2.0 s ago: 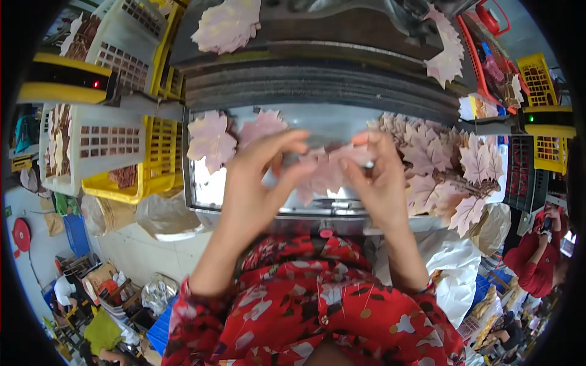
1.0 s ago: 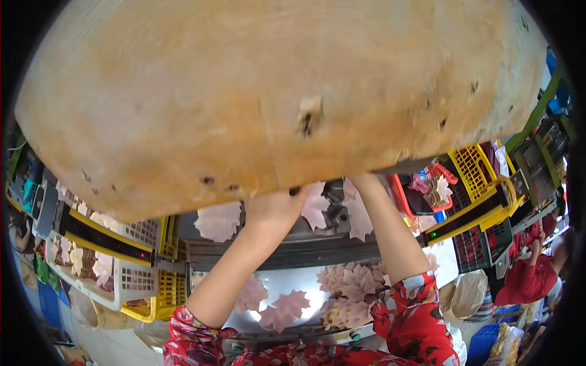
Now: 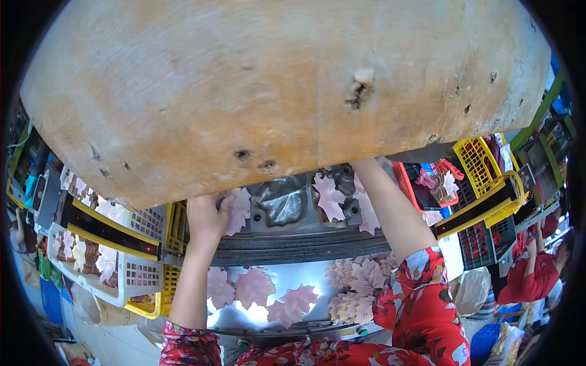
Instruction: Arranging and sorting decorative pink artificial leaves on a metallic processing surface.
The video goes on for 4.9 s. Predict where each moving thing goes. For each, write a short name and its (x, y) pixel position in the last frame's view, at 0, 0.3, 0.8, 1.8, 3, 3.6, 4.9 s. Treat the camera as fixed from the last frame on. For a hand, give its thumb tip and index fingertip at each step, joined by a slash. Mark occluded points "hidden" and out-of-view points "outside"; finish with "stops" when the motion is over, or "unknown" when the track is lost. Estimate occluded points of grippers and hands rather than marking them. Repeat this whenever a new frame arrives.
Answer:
left hand: (229, 199)/(224, 185) (231, 182)/(223, 175) (254, 162)/(245, 147) (227, 207)/(219, 199) (227, 194)/(217, 180) (286, 136)/(298, 155) (239, 345)/(232, 348)
right hand: (318, 120)/(327, 104) (308, 136)/(315, 113) (306, 128)/(312, 110) (288, 148)/(295, 128) (304, 180)/(313, 171) (325, 136)/(324, 123) (365, 331)/(367, 337)

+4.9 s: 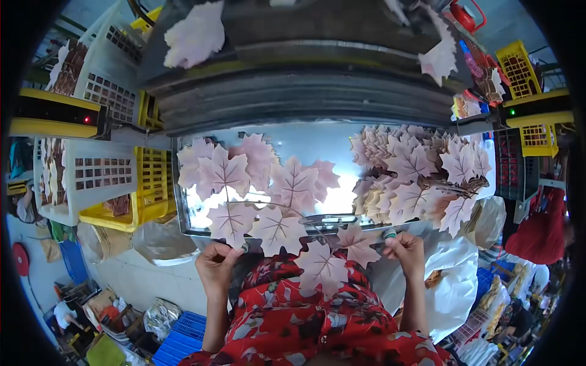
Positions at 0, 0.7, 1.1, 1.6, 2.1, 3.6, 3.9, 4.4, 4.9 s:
pink maple leaf branch: (277, 215) (277, 215) (274, 216) (398, 227) (426, 180) (418, 182) stops
small pink fabric leaves: (320, 179) (320, 179) (320, 179) (320, 179) (320, 179) (299, 216) (313, 213) (315, 204) (384, 62)
medium pink fabric leaves: hidden hidden hidden hidden hidden (249, 156) (269, 165) (270, 188) (285, 141)
left hand: (239, 250)/(229, 255) (232, 254)/(223, 259) (227, 226)/(223, 219) (303, 253)/(306, 242) (413, 188)/(418, 171) (275, 176)/(268, 166) (251, 161)/(248, 148) (246, 182)/(242, 173) (260, 113)/(258, 106)
right hand: (387, 238)/(389, 247) (386, 252)/(388, 260) (330, 251)/(336, 241) (449, 260)/(458, 248) (473, 192)/(477, 173) (315, 203)/(313, 194) (327, 202)/(327, 181) (333, 192)/(336, 164) (397, 68)/(400, 33)

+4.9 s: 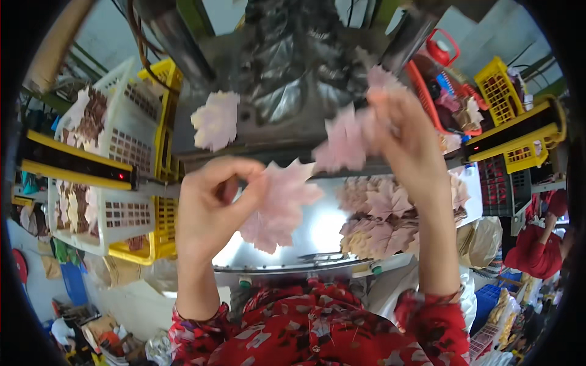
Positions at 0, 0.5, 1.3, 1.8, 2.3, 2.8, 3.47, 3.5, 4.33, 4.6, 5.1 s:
stack of large pale pink leaves: (216, 120) (216, 120) (218, 128) (213, 117) (253, 92) (260, 107) (258, 118) (258, 118) (244, 118) (209, 122) (204, 116)
small pink fabric leaves: (348, 139) (332, 93) stops
large pale pink leaf: hidden hidden hidden hidden hidden hidden hidden hidden hidden (258, 90) (274, 95)
left hand: (259, 182)/(257, 177) (316, 86)/(311, 80) (212, 121)/(202, 109) (201, 108)/(193, 103) (241, 80)/(237, 75) (254, 75)/(250, 71) (253, 92)/(235, 72) (254, 92)/(236, 71) (239, 83)/(230, 74) (209, 90)/(212, 95) (220, 91)/(208, 87)
right hand: (365, 135)/(368, 102) (331, 30)/(336, 14) (320, 21)/(322, 4) (337, 26)/(334, 6) (360, 123)/(357, 83) (312, 73)/(320, 40) (297, 33)/(301, 14) (296, 32)/(300, 13) (276, 53)/(278, 31) (275, 70)/(288, 56) (287, 76)/(290, 54)

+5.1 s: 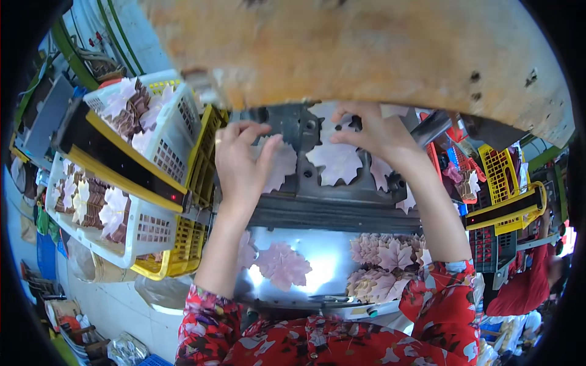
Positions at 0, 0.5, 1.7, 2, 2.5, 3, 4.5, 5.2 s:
pink maple leaf branch: hidden hidden (311, 290) (311, 290) (311, 290) (416, 287) (413, 274) (399, 274)
left hand: (277, 138)/(266, 130) (355, 101)/(360, 107) (244, 313)/(237, 316) (243, 315)/(236, 318) (272, 303)/(265, 297) (372, 309)/(381, 302) (364, 283)/(368, 264) (296, 274)/(288, 263)
right hand: (337, 141)/(343, 121) (392, 99)/(385, 86) (370, 310)/(373, 319) (370, 312)/(373, 321) (355, 321)/(362, 318) (453, 300)/(458, 293) (443, 289)/(449, 279) (312, 274)/(315, 268)

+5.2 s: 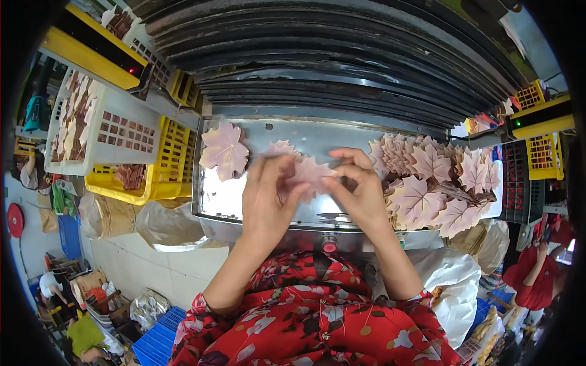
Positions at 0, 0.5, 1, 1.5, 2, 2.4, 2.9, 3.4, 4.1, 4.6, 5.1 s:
stack of large pale pink leaves: (249, 48) (249, 48) (249, 48) (249, 48) (249, 48) (249, 48) (260, 37) outside stops
small pink fabric leaves: (309, 175) (323, 176) (330, 156) (402, 123) (389, 20) stops
medium pink fabric leaves: hidden hidden (309, 195) (316, 173) hidden hidden hidden hidden hidden hidden hidden
large pale pink leaf: hidden hidden hidden hidden hidden hidden hidden (309, 49) (315, 53) (301, 59) (337, 32)
left hand: (301, 182)/(290, 167) (295, 171)/(293, 164) (310, 186)/(296, 173) (304, 148)/(303, 139) (364, 16)/(360, 10) outside (254, 46)/(247, 31) (286, 14)/(279, 5) (289, 11)/(281, 1) (286, 11)/(279, 1) (328, 10)/outside
right hand: (322, 184)/(327, 177) (332, 174)/(334, 170) (340, 160)/(349, 149) (403, 122)/(413, 105) (386, 15)/(388, 3) (381, 0)/outside (379, 1)/outside outside (376, 7)/outside outside outside

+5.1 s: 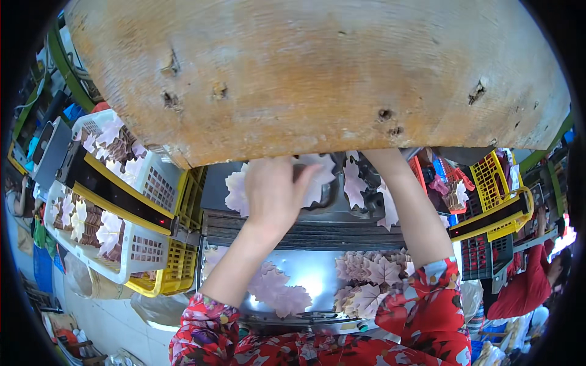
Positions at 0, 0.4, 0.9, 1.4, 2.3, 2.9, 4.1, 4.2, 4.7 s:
large pale pink leaf: (314, 178) (300, 174) (315, 179) (317, 177) (317, 177) (317, 177) hidden hidden hidden
pink maple leaf branch: hidden hidden hidden hidden (328, 243) (287, 303) (287, 303) (287, 303) (281, 301)
left hand: (309, 168)/(294, 152) (294, 198)/(293, 172) (315, 213)/(316, 177) (297, 185)/(299, 161) (269, 162)/(338, 160) (237, 331)/(225, 330) (220, 349)/(202, 339) (229, 347)/(210, 331) (246, 320)/(242, 315)
right hand: (338, 118)/(344, 108) (331, 131)/(331, 117) (337, 139)/(333, 126) (347, 136)/(343, 123) (367, 286)/(352, 285) (369, 335)/(372, 340) (351, 328)/(371, 308) (340, 308)/(359, 284) (334, 282)/(338, 264)

